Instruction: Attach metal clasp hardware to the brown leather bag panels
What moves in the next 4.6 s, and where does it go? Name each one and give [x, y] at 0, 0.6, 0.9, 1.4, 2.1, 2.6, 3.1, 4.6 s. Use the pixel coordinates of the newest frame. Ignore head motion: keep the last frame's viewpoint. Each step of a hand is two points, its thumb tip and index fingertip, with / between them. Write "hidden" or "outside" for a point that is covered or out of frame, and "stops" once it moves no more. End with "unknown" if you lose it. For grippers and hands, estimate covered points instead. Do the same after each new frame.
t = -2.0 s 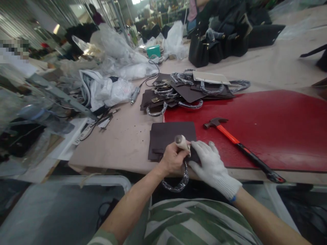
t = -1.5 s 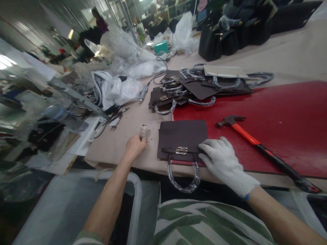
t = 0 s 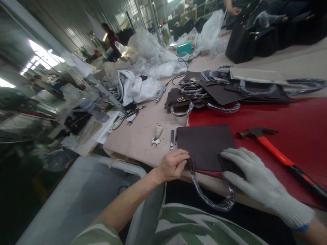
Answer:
flat dark metal chisel punch: [172, 139] [170, 138] [170, 137] [180, 139] [194, 152] [196, 153] stops
left hand: [182, 160]/[188, 157] [169, 146]/[169, 142] [170, 145]/[169, 143] [186, 144]/[183, 142] [196, 158]/[198, 155] [197, 158]/[199, 155] stops
right hand: [226, 169]/[220, 158] [216, 167]/[215, 154] [214, 167]/[214, 154] [213, 166]/[214, 153] [213, 167]/[214, 153] [214, 167]/[215, 153] [214, 167]/[215, 153] [222, 170]/[226, 158]

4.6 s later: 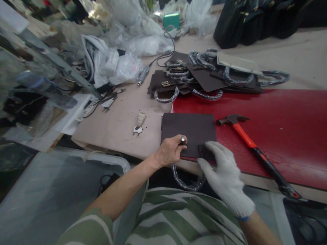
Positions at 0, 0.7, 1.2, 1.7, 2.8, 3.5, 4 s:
claw hammer with red and black handle: [253, 146] [257, 155] [242, 156] [312, 158] [219, 138] stops
right hand: [205, 156]/[209, 144] [247, 152]/[249, 154] [247, 165]/[255, 167] [256, 167]/[260, 170] [207, 141]/[217, 144] stops

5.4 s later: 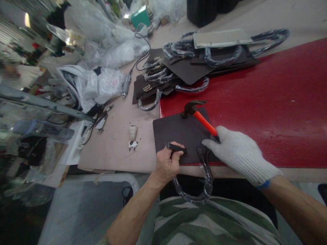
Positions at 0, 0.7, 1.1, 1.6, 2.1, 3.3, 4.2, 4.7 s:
flat dark metal chisel punch: [176, 148] [179, 148] [180, 148] [180, 150] [182, 151] [182, 149] [152, 136] [141, 134]
left hand: [179, 150]/[182, 148] [181, 150]/[185, 148] [183, 150]/[186, 148] [184, 151]/[187, 150] [184, 150]/[187, 149] [186, 151]/[188, 149] [161, 136]/[161, 134] [144, 137]/[145, 138]

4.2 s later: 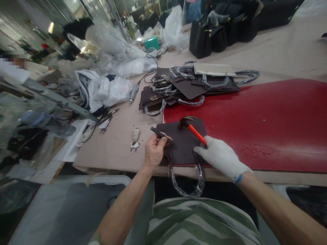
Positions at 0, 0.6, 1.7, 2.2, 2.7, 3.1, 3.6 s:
flat dark metal chisel punch: [161, 134] [146, 135] hidden hidden [142, 142] stops
small thin metal hole punch: hidden hidden [154, 134] [150, 130] [175, 143] [176, 143] [178, 144]
left hand: [166, 137]/[165, 136] [147, 139]/[147, 140] [153, 135]/[153, 132] [152, 136]/[152, 135] [179, 143]/[176, 142] [178, 143]/[175, 142] [179, 147]/[182, 148]

